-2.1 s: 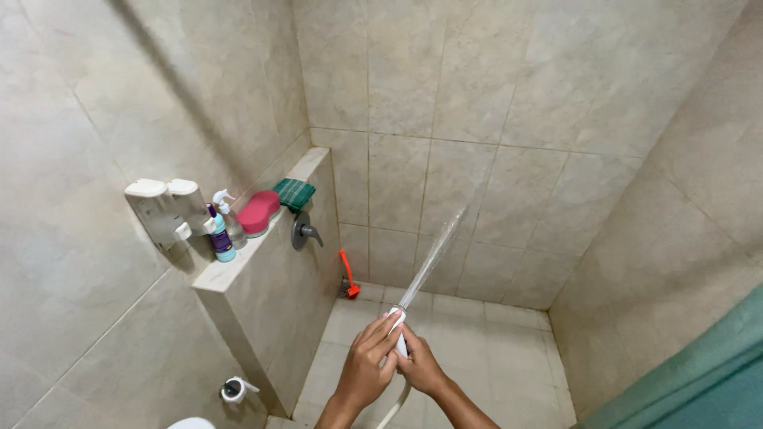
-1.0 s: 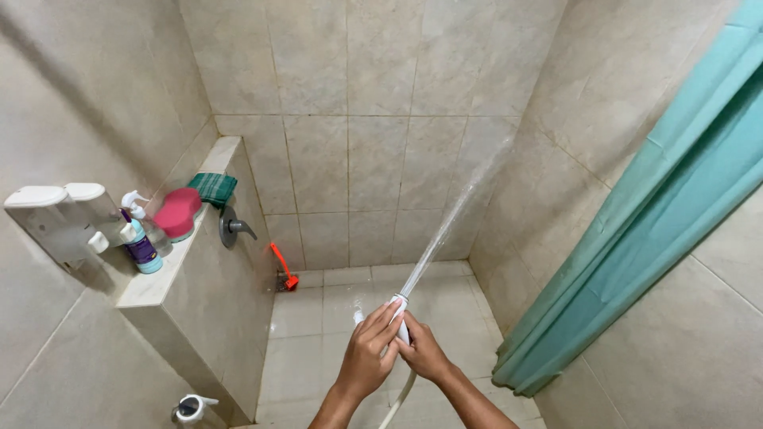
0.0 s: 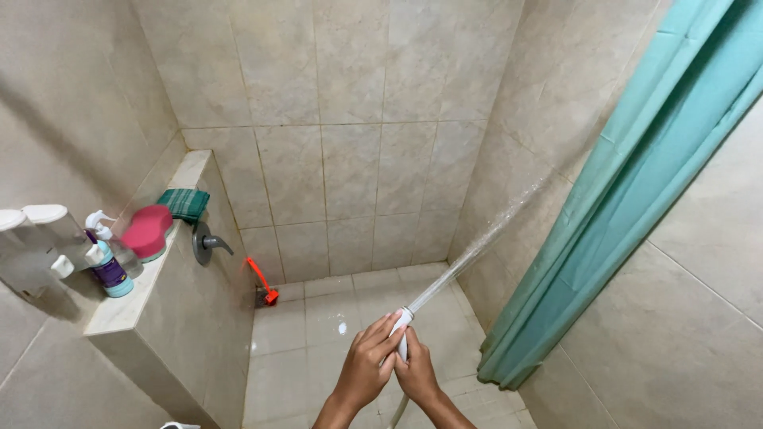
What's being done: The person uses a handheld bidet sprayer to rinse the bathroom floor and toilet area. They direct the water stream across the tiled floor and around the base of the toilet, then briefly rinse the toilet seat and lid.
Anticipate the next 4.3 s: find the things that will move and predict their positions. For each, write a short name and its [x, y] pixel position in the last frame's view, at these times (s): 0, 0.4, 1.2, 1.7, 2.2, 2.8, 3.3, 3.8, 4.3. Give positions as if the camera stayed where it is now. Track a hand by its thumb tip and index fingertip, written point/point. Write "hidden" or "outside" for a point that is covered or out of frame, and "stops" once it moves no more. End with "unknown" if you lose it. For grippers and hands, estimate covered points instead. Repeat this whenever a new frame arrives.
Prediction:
white handheld bidet sprayer with hose: [403, 332] [394, 320] [341, 303] [320, 304] [304, 305] [291, 306] [287, 307] [287, 306] [295, 311]
left hand: [393, 351]/[403, 324] [383, 338]/[395, 311] [335, 320]/[337, 292] [317, 320]/[316, 292] [305, 320]/[300, 292] [296, 322]/[287, 294] [294, 320]/[285, 293] [294, 318]/[285, 291] [303, 321]/[293, 296]
right hand: [392, 347]/[397, 335] [385, 336]/[388, 321] [335, 323]/[336, 310] [316, 323]/[315, 311] [301, 326]/[297, 314] [293, 326]/[277, 315] [288, 327]/[272, 318] [284, 325]/[265, 317] [295, 331]/[274, 321]

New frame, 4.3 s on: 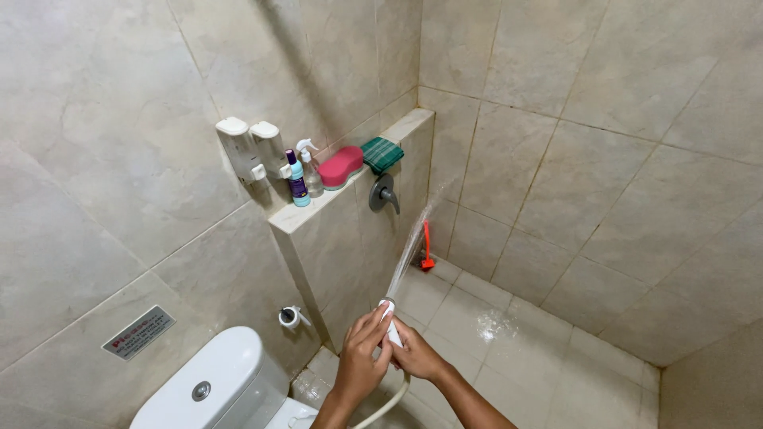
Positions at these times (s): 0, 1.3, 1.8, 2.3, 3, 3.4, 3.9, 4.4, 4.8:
white handheld bidet sprayer with hose: [390, 322] [383, 324] [381, 330] [381, 336] [385, 351] [386, 356] [387, 369] [401, 420] outside
left hand: [386, 339]/[390, 309] [381, 342]/[382, 314] [379, 346]/[380, 318] [378, 349]/[380, 322] [382, 361]/[382, 335] [384, 364]/[384, 339] [385, 378]/[382, 354] outside/[397, 401] outside
right hand: [381, 338]/[373, 315] [375, 338]/[367, 319] [375, 342]/[365, 328] [373, 348]/[362, 337] [380, 369]/[365, 350] [380, 365]/[373, 369] [379, 379]/[370, 380] [392, 427]/outside outside

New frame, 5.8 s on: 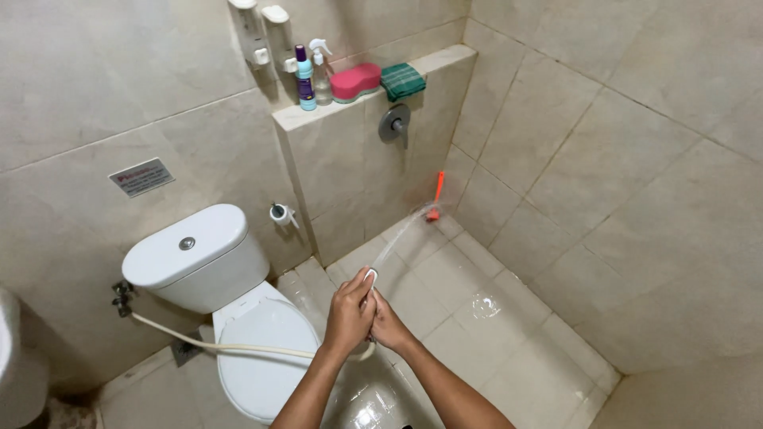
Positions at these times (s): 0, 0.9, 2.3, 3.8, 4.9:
white handheld bidet sprayer with hose: [371, 284] [348, 217] [321, 192] [313, 199] [330, 214]
left hand: [370, 294]/[371, 273] [349, 226]/[347, 206] [318, 189]/[315, 175] [315, 197]/[308, 184] [331, 210]/[325, 199]
right hand: [356, 307]/[353, 291] [338, 242]/[334, 220] [316, 209]/[312, 208] [311, 223]/[307, 223] [330, 226]/[324, 233]

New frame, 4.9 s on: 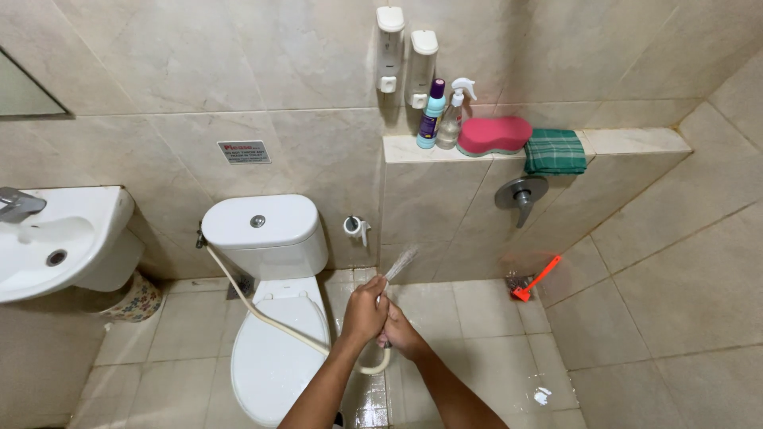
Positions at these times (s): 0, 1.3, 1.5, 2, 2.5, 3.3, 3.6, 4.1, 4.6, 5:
white handheld bidet sprayer with hose: [383, 294] [363, 311] [368, 308] [387, 300] [406, 288] [444, 280] [457, 282] [456, 287] [436, 294] [415, 301]
left hand: [382, 295]/[383, 277] [361, 310]/[360, 295] [366, 311]/[366, 294] [383, 308]/[384, 288] [401, 298]/[406, 278] [436, 290]/[445, 271] [447, 289]/[457, 273] [449, 290]/[459, 277] [432, 294]/[441, 282] [413, 297]/[420, 284]
right hand: [377, 305]/[368, 309] [356, 324]/[348, 327] [359, 322]/[351, 320] [371, 321]/[368, 307] [387, 309]/[389, 290] [419, 296]/[424, 280] [427, 297]/[437, 277] [430, 298]/[439, 281] [419, 302]/[418, 293] [400, 307]/[397, 304]

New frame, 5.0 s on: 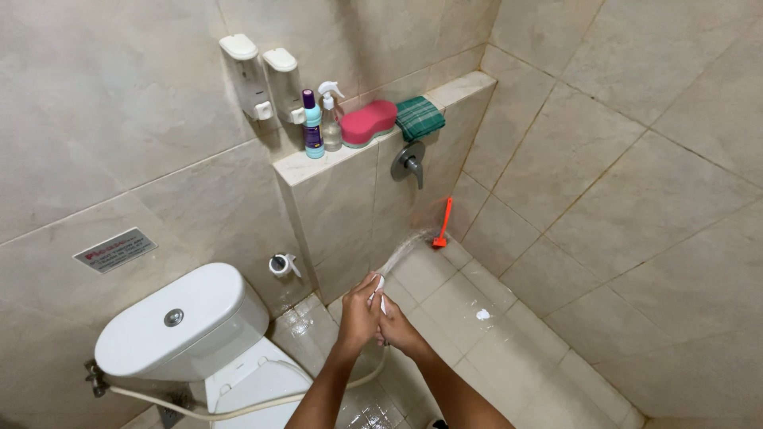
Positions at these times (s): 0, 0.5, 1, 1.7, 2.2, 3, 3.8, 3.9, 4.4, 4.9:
white handheld bidet sprayer with hose: [380, 292] [355, 305] [347, 310] [332, 330] [318, 348] [267, 420] outside outside outside outside
left hand: [379, 289]/[378, 275] [352, 300]/[350, 285] [342, 308]/[338, 295] [334, 328]/[325, 315] [319, 344]/[309, 334] [258, 423]/[242, 417] outside outside outside outside
right hand: [370, 305]/[365, 305] [348, 315]/[345, 319] [342, 323]/[334, 325] [337, 342]/[327, 349] [322, 355]/[315, 366] outside outside outside outside outside

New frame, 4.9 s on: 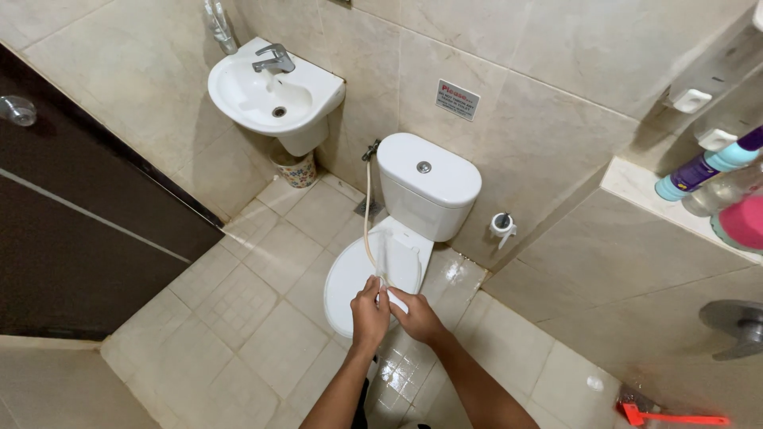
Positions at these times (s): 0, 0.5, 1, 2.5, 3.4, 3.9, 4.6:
white handheld bidet sprayer with hose: [393, 297] [413, 305] [438, 320] [446, 346] [436, 409] [483, 402] [495, 386]
left hand: [383, 287]/[379, 278] [403, 294]/[400, 283] [429, 307]/[426, 297] [435, 335]/[433, 320] [422, 402]/[414, 385] [468, 398]/[456, 381] [481, 385]/[467, 370]
right hand: [390, 304]/[389, 287] [409, 311]/[409, 294] [433, 325]/[433, 307] [441, 353]/[440, 331] [434, 425]/[421, 400] [484, 418]/[467, 395] [497, 402]/[480, 379]

